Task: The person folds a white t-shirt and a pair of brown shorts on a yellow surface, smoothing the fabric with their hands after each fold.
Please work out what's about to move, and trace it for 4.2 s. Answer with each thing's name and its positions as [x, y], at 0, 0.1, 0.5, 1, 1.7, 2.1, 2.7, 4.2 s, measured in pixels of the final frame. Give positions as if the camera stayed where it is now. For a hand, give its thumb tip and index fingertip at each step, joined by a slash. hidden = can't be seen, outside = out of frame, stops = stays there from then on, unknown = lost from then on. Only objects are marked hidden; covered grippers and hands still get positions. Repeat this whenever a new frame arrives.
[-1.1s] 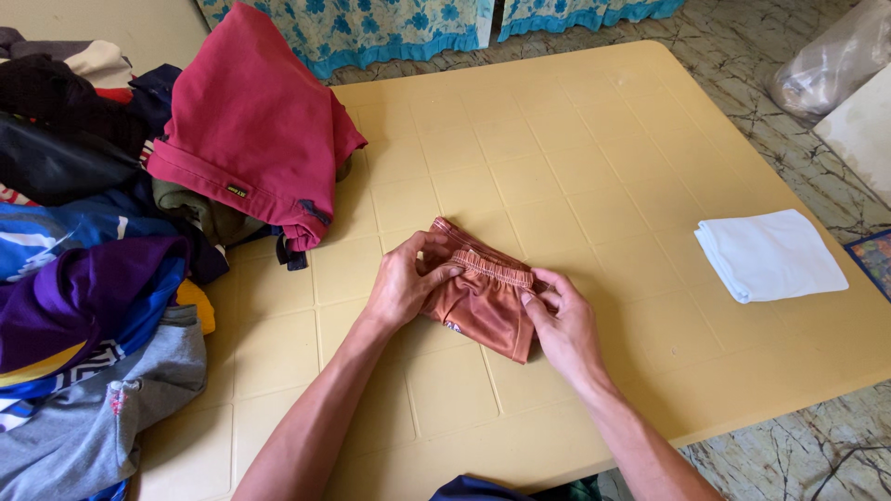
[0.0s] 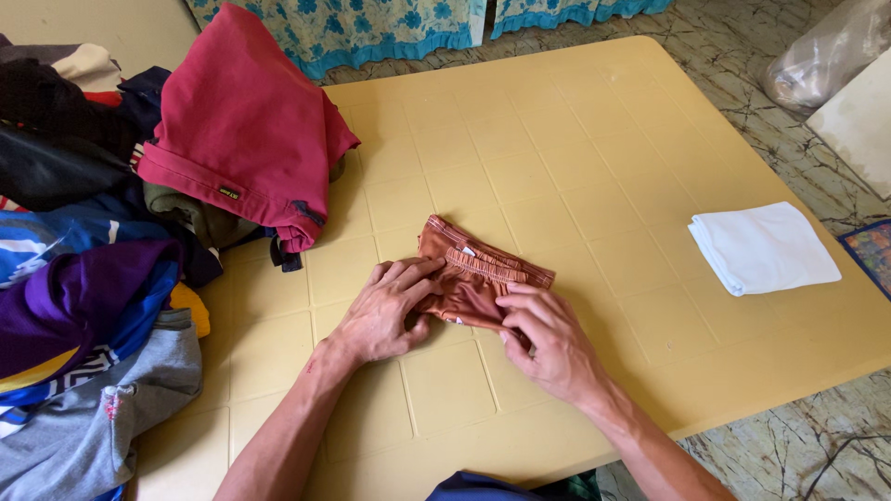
brown shorts with cartoon dog print: [482, 278] [483, 276] [505, 291] [545, 302] [689, 334] [719, 305] [723, 270] [730, 244]
left hand: [421, 326]/[436, 294] [425, 324]/[438, 294] [460, 280]/[453, 281] [503, 256]/[512, 264] [655, 292]/[650, 287] [681, 265]/[676, 261] [682, 237]/[677, 231] [725, 275]/[716, 232]
right hand: [503, 336]/[507, 329] [511, 323]/[513, 317] [561, 276]/[555, 267] [589, 299]/[586, 278] [745, 315]/[742, 305] [781, 283]/[782, 274] [781, 255]/[798, 230] [746, 250]/[762, 223]

